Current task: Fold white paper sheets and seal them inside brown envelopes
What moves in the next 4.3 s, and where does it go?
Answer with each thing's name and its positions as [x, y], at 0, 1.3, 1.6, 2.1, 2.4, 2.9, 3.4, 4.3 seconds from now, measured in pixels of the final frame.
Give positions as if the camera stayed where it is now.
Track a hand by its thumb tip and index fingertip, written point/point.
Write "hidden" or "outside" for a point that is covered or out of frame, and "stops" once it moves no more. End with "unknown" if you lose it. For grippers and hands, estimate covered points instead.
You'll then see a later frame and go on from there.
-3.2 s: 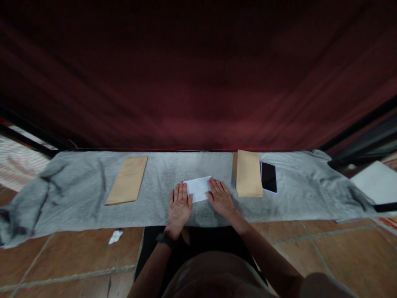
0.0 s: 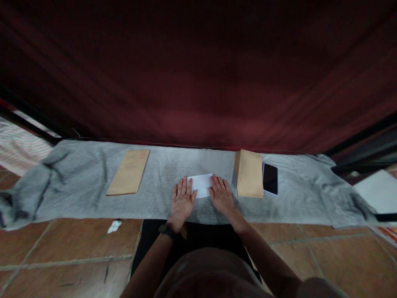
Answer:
left hand: [195, 192]/[191, 180] [196, 192]/[191, 179] [206, 191]/[206, 178] [204, 193]/[201, 180] [203, 194]/[200, 180] [203, 194]/[200, 180] [202, 194]/[200, 180] [195, 192]/[194, 179]

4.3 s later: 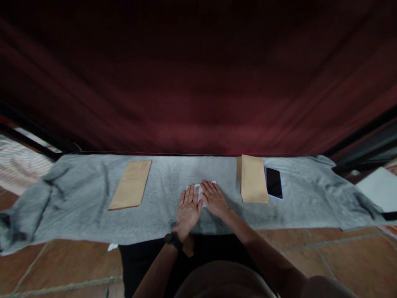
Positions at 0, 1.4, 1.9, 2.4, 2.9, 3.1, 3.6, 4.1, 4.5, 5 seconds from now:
left hand: [199, 201]/[197, 187] [197, 199]/[192, 187] [197, 199]/[192, 187] [197, 200]/[191, 187] [207, 202]/[204, 188] [202, 203]/[199, 190] [200, 205]/[200, 191] [201, 206]/[198, 191] [192, 206]/[190, 193] [209, 201]/[208, 189]
right hand: [202, 195]/[200, 185] [217, 196]/[216, 185] [204, 200]/[204, 188] [213, 200]/[214, 187] [213, 200]/[214, 187] [213, 200]/[214, 187] [204, 204]/[202, 192] [213, 204]/[213, 190] stops

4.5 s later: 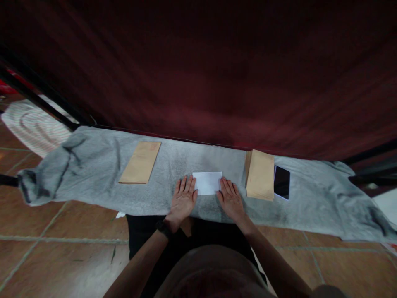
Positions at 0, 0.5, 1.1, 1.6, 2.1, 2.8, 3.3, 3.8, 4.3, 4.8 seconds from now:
folded white paper sheet: [207, 183] [207, 183] [208, 183] [208, 183] [203, 169] [209, 183] [209, 184] [211, 184] [211, 184] [211, 180]
left hand: [196, 192]/[195, 179] [213, 190]/[214, 178] [211, 191]/[210, 177] [212, 194]/[208, 178] [204, 175]/[210, 174] [197, 187]/[195, 177] [202, 185]/[201, 176] [203, 186]/[200, 174] [199, 186]/[195, 176] unknown
right hand: [219, 193]/[220, 181] [219, 193]/[221, 181] [222, 186]/[222, 177] [222, 183]/[220, 184] [225, 174]/[222, 169] [223, 182]/[225, 170] [211, 191]/[213, 179] [221, 190]/[223, 179] [224, 191]/[224, 179] [213, 194]/[219, 178]

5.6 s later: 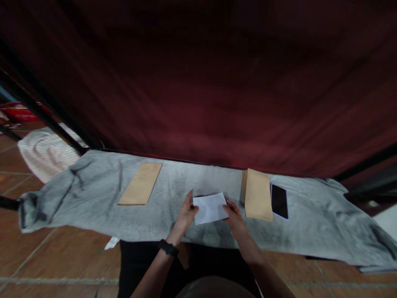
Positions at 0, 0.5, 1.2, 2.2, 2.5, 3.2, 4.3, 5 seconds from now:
folded white paper sheet: [210, 209] [206, 207] [201, 208] [202, 209] [209, 203] [209, 203] [209, 203] [195, 213]
brown envelope: [141, 184] [141, 184] [141, 184] [148, 192] [170, 203] [184, 205] [188, 211] [177, 199]
left hand: [197, 207]/[191, 191] [209, 216]/[206, 201] [179, 208]/[176, 196] [157, 208]/[149, 210] [190, 217]/[184, 216] [204, 231]/[202, 225] [197, 231]/[204, 200] [190, 214]/[191, 186]
right hand: [224, 206]/[223, 201] [222, 208]/[223, 199] [206, 215]/[206, 202] [206, 213]/[205, 202] [198, 207]/[196, 203] [207, 209]/[202, 206] [218, 218]/[214, 211] [214, 207]/[210, 201]

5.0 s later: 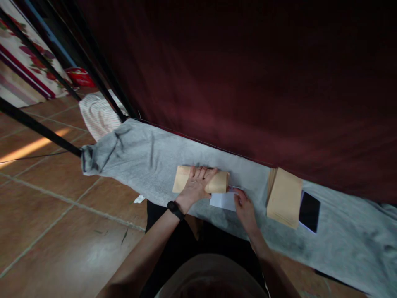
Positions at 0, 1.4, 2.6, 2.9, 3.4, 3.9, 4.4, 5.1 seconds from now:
folded white paper sheet: [225, 199] [236, 196] [251, 203] [248, 200] [248, 202] [247, 206] [257, 213] [243, 204]
brown envelope: [201, 180] [192, 178] stops
left hand: [210, 196]/[216, 170] [219, 205]/[216, 191] [227, 207]/[230, 194] [230, 204]/[234, 190] [227, 209]/[226, 193] [221, 209]/[228, 202] [228, 188]/[227, 191] unknown
right hand: [235, 197]/[231, 190] [243, 199]/[245, 191] [234, 202]/[233, 193] [238, 205]/[240, 193] [241, 207]/[250, 196] [242, 207]/[250, 196] [255, 202]/[250, 198] [238, 203]/[237, 192]

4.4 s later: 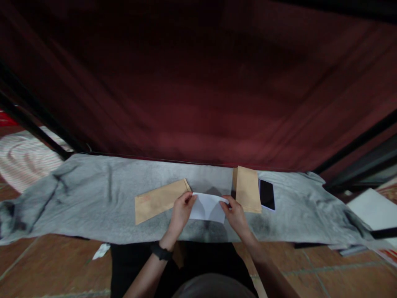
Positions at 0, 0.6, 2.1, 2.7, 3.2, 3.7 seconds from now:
right hand: [222, 203]/[219, 200] [211, 209]/[208, 199] [209, 213]/[208, 201] [209, 217]/[207, 205] [212, 220]/[215, 205] [217, 223]/[223, 207]

